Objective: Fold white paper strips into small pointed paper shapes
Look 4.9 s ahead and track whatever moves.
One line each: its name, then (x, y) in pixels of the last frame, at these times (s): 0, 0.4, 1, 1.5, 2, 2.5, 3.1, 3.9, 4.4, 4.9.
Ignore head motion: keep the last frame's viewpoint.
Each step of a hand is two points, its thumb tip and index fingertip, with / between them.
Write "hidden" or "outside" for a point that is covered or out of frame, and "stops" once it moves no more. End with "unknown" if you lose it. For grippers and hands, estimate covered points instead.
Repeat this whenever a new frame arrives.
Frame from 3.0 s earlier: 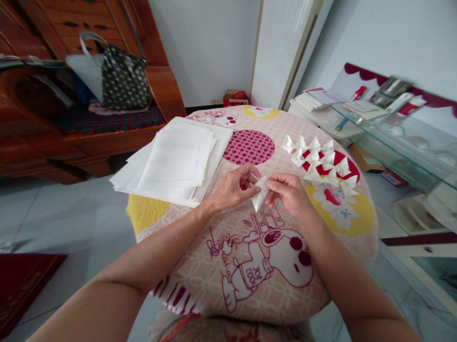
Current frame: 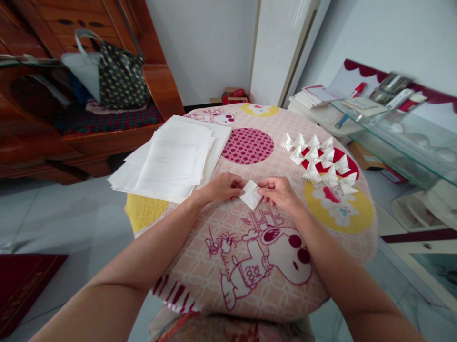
left hand: (243, 194)/(244, 195) (246, 189)/(241, 193) (245, 189)/(250, 188) (252, 199)/(256, 195) (252, 199)/(256, 195) (251, 199)/(256, 195) (242, 197)/(250, 195) (227, 192)/(233, 200) (246, 195)/(249, 194) (255, 185)/(247, 192)
right hand: (257, 192)/(255, 189) (258, 192)/(258, 192) (257, 192)/(257, 192) (260, 192)/(260, 188) (259, 199)/(258, 189) (265, 195)/(261, 190) (258, 192)/(251, 196) (249, 200)/(254, 201) (252, 201)/(248, 201) (257, 186)/(262, 195)

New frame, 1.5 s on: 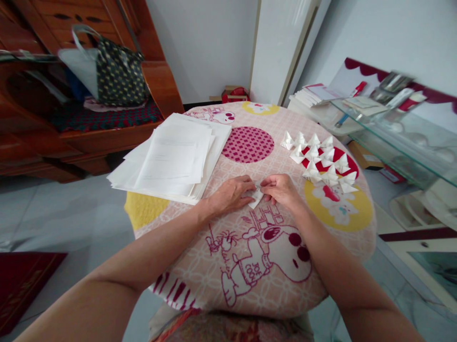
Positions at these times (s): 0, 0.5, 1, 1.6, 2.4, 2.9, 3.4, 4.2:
small folded white paper: (256, 197) (256, 197) (257, 196) (253, 197) (250, 194) (250, 190) (255, 194) (252, 182)
left hand: (252, 197)/(256, 193) (252, 197)/(256, 193) (251, 198)/(256, 193) (242, 195)/(250, 193) (227, 191)/(233, 198) (246, 193)/(250, 193) (256, 183)/(248, 190) (248, 175)/(241, 180)
right hand: (260, 190)/(260, 187) (259, 198)/(258, 188) (265, 194)/(261, 188) (258, 190)/(251, 194) (249, 198)/(254, 199) (252, 200)/(248, 200) (257, 184)/(262, 193) (257, 185)/(265, 194)

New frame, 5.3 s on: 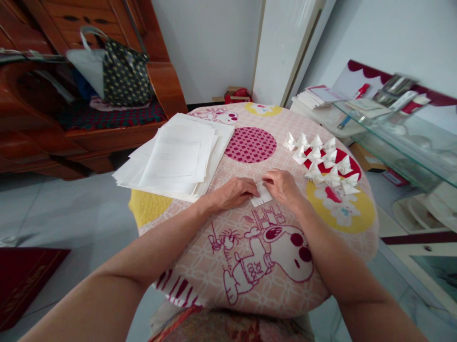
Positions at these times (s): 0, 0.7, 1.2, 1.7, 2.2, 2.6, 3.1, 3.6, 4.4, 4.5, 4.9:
left hand: (253, 195)/(260, 201) (254, 199)/(258, 199) (255, 192)/(255, 194) (256, 191)/(255, 193) (246, 186)/(247, 190) (248, 184)/(243, 190) (247, 185)/(245, 190) (247, 185)/(244, 188) (259, 189)/(262, 174) (260, 190)/(262, 173) (247, 186)/(255, 172)
right hand: (265, 183)/(262, 187) (264, 198)/(264, 205) (265, 197)/(267, 205) unknown

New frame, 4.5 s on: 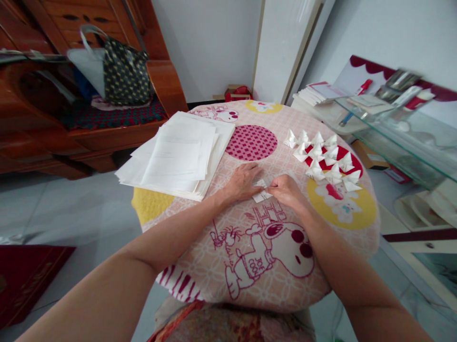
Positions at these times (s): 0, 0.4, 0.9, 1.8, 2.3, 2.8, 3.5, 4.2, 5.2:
small folded white paper: (261, 192) (260, 191) (261, 191) (262, 190) (260, 187) (263, 181) (265, 180) (260, 189) (259, 189)
left hand: (260, 188)/(262, 171) (248, 184)/(256, 170) (258, 186)/(261, 170) (258, 188)/(267, 174) (257, 182)/(259, 180) (261, 183)/(260, 184) (260, 178)/(261, 180) (248, 191)/(248, 194) (248, 188)/(244, 192)
right hand: (268, 190)/(275, 197) (269, 190)/(274, 196) (269, 190)/(274, 196) (275, 195)/(272, 191) (267, 184)/(273, 191) (264, 183)/(271, 189) (274, 183)/(271, 189) (269, 194)/(271, 201) (268, 191)/(273, 196)

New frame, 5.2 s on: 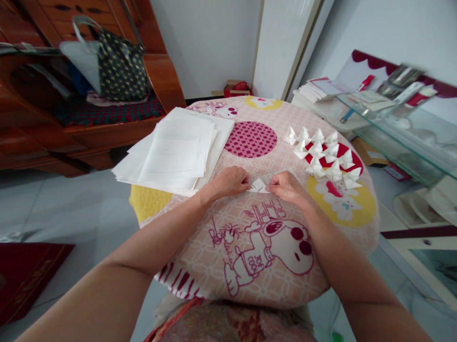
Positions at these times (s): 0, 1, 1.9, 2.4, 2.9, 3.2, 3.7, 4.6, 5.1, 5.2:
small folded white paper: (258, 186) (260, 187) (261, 186) (256, 187) (252, 185) (253, 187) (252, 187) (256, 173) stops
left hand: (247, 185)/(243, 189) (253, 186)/(259, 192) (253, 192)/(261, 195) (249, 187)/(260, 192) (249, 187)/(257, 185) (248, 188)/(258, 185) (239, 187)/(257, 184) (255, 173)/(254, 166) (256, 175)/(252, 171) (256, 174)/(252, 171)
right hand: (267, 188)/(272, 193) (269, 189)/(271, 194) (267, 191)/(269, 191) (259, 189)/(261, 191) (255, 190)/(261, 191) (259, 192)/(261, 191) (260, 191)/(261, 191) (263, 174)/(265, 181) (261, 175)/(260, 180) (261, 175)/(259, 180)

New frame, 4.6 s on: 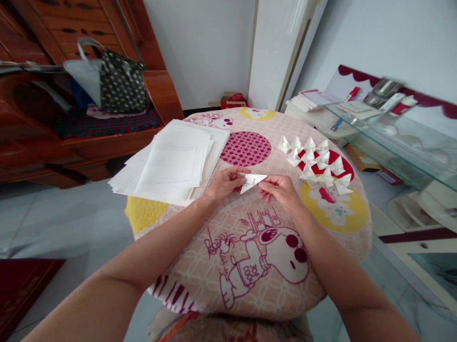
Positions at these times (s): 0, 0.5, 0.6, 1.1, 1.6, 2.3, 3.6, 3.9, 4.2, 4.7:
small folded white paper: (251, 181) (252, 184) (252, 184) (252, 183) (253, 184) (254, 185) (250, 194) (251, 197) (251, 195) (253, 188)
left hand: (250, 181)/(249, 174) (251, 183)/(247, 180) (251, 183)/(247, 180) (249, 181)/(248, 180) (250, 182)/(253, 179) (253, 178)/(249, 183) (252, 188)/(249, 191) (252, 190)/(249, 192) (252, 189)/(249, 191) (251, 175)/(250, 187)
right hand: (258, 182)/(260, 189) (256, 184)/(255, 188) (255, 184)/(255, 188) (257, 186)/(255, 188) (259, 187)/(258, 190) (254, 187)/(251, 191) (253, 186)/(255, 197) (251, 190)/(256, 201) (249, 200)/(255, 204) (253, 194)/(260, 198)

